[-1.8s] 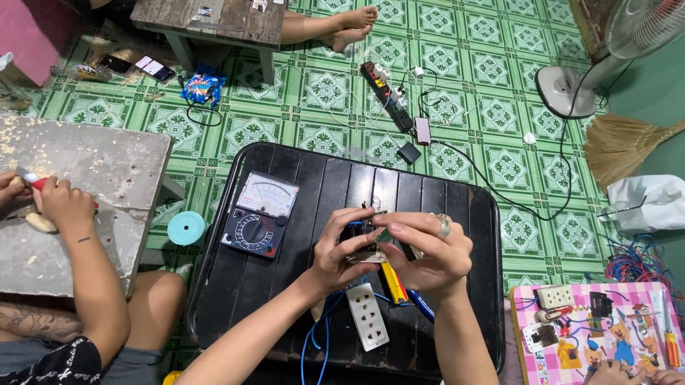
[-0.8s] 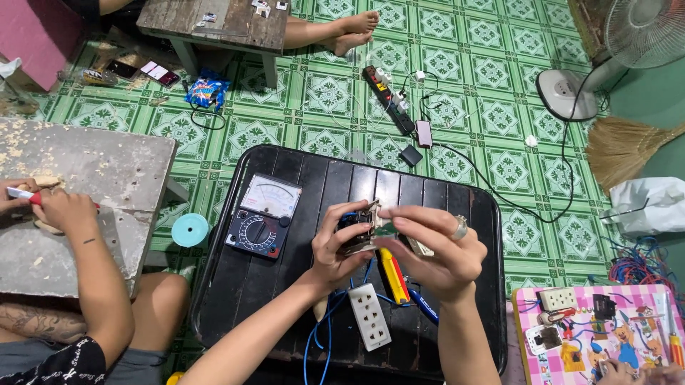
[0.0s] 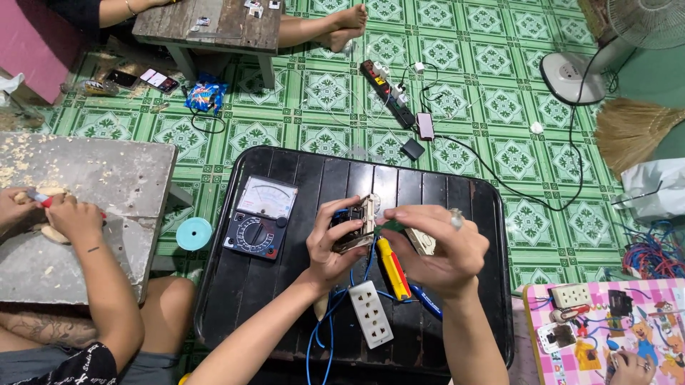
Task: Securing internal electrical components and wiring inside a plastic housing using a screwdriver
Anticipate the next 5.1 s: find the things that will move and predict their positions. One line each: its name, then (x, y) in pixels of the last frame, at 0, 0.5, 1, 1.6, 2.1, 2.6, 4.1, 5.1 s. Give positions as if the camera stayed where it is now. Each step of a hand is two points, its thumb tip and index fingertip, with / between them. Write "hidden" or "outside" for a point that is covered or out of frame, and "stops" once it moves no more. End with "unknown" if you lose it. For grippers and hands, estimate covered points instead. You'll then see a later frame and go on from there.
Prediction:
green-handled screwdriver: (393, 226) (393, 216) (378, 222) (385, 219) (392, 217) (376, 227) stops
right hand: (381, 226)/(393, 215) (381, 216)/(398, 201) (375, 220)/(379, 209) (389, 215)/(395, 208) (391, 212)/(402, 202) (385, 224)/(379, 220) (391, 230)/(384, 230) (396, 226)/(395, 224)

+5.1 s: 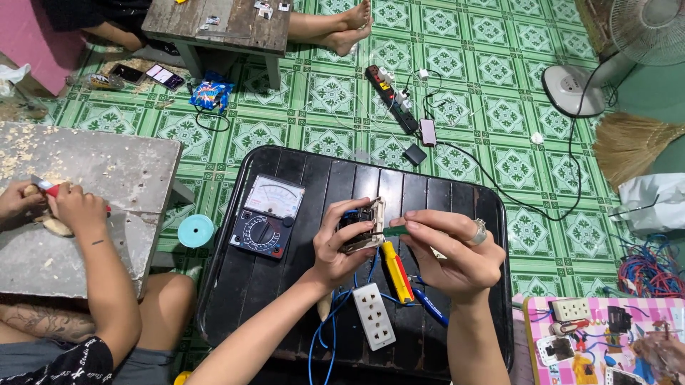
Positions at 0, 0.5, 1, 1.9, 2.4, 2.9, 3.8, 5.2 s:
right hand: (409, 228)/(409, 226) (402, 229)/(398, 223) (401, 229)/(392, 224) (403, 232)/(391, 233) (406, 232)/(400, 229) stops

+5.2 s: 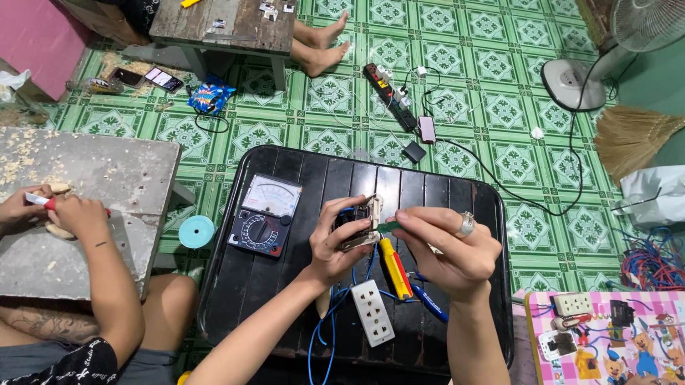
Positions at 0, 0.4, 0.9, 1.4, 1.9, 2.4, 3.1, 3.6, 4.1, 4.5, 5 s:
left hand: (375, 246)/(374, 221) (375, 245)/(374, 219) (376, 248)/(373, 221) (377, 248)/(375, 221) (376, 247)/(374, 221) (376, 243)/(373, 221) (371, 241)/(365, 217) (366, 241)/(363, 218) (368, 246)/(365, 222) stops
right hand: (403, 223)/(398, 220) (401, 225)/(395, 222) (394, 237)/(389, 235) (399, 229)/(394, 228) (406, 220)/(397, 211) (404, 231)/(398, 211) (401, 234)/(400, 221) (405, 233)/(400, 225) (403, 232)/(397, 224) (401, 244)/(389, 229) (400, 246)/(390, 231)

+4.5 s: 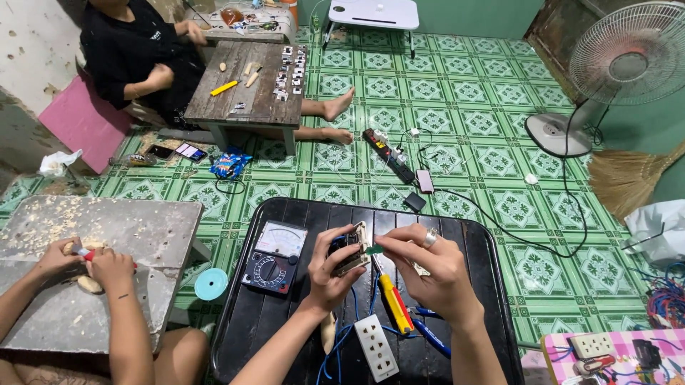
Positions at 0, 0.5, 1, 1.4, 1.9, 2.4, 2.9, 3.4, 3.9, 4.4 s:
green-handled screwdriver: (374, 249) (373, 248) (372, 248) (371, 247) (376, 245) (375, 244) (374, 244) (377, 244) (381, 247) (396, 248)
right hand: (390, 254)/(377, 239) (390, 256)/(377, 240) (388, 256)/(378, 239) (390, 254)/(379, 240) (387, 249)/(380, 233) (386, 239)/(378, 228) (386, 244)/(379, 231) (387, 242)/(382, 228) (386, 249)/(389, 242) (399, 254)/(393, 245)

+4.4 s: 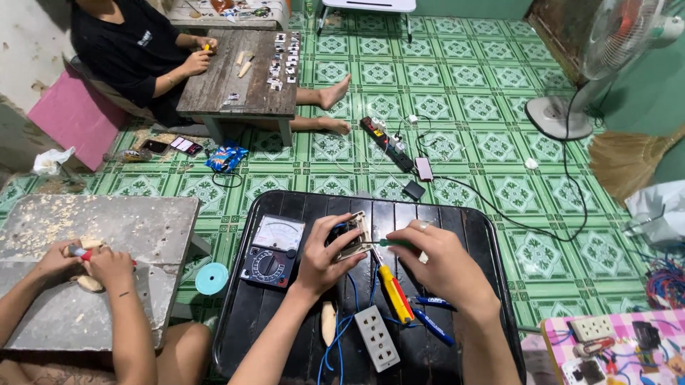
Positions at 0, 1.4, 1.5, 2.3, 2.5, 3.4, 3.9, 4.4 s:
wired socket faceplate: (350, 236) (369, 246) (369, 247) (356, 241) (348, 235) (346, 241) stops
green-handled screwdriver: (392, 243) (399, 263) (400, 263) (432, 255) (418, 258) (412, 265) stops
yellow and red screwdriver: (394, 293) (394, 293) (394, 293) (394, 293) (394, 293) (390, 286) (416, 265) (393, 272)
left hand: (367, 254)/(361, 230) (380, 267)/(380, 233) (381, 267)/(381, 233) (367, 255)/(364, 216) (357, 248)/(350, 205) (339, 253)/(346, 214) (339, 256)/(348, 216) (338, 258)/(351, 219)
right hand: (395, 249)/(389, 239) (400, 263)/(398, 258) (401, 263)/(399, 258) (417, 250)/(412, 248) (408, 259)/(405, 251) (387, 297)/(391, 267) (412, 270)/(415, 245) (388, 280)/(390, 264)

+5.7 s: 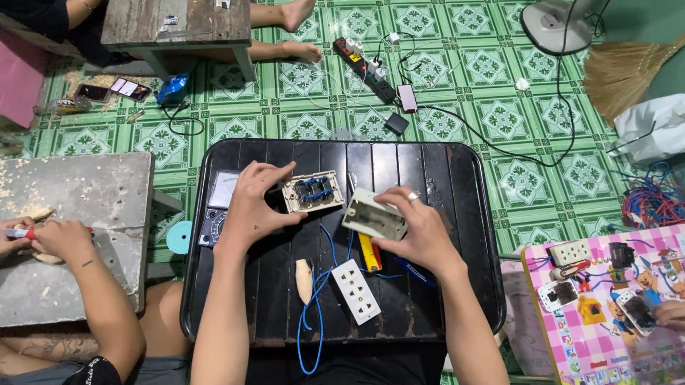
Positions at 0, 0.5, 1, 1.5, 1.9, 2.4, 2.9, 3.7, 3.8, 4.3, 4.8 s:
wired socket faceplate: (312, 191) (313, 187) (315, 188) (318, 187) (330, 195) (331, 203) (329, 208) (333, 213) (336, 210) (337, 182) (331, 183)
beige plastic housing box: (375, 216) (405, 188) (391, 200) (401, 192) (401, 191) (351, 203) (344, 210) (348, 213) (349, 215) (334, 216) (327, 217)
left hand: (298, 214)/(292, 164) (303, 209)/(292, 159) (303, 212)/(294, 158) (309, 208)/(286, 150) (313, 205)/(296, 147) (338, 221)/(320, 161) (339, 234)/(322, 162) (324, 199)/(344, 196) (324, 194)/(346, 189) (317, 187)/(346, 186) (311, 190)/(339, 181)
right hand: (378, 238)/(376, 200) (410, 210)/(409, 169) (401, 210)/(399, 188) (407, 206)/(415, 190) (400, 211)/(404, 171) (352, 232)/(371, 182) (347, 239)/(364, 191) (343, 241)/(372, 192) (341, 236)/(370, 193) (333, 243)/(367, 198) (333, 250)/(358, 207)

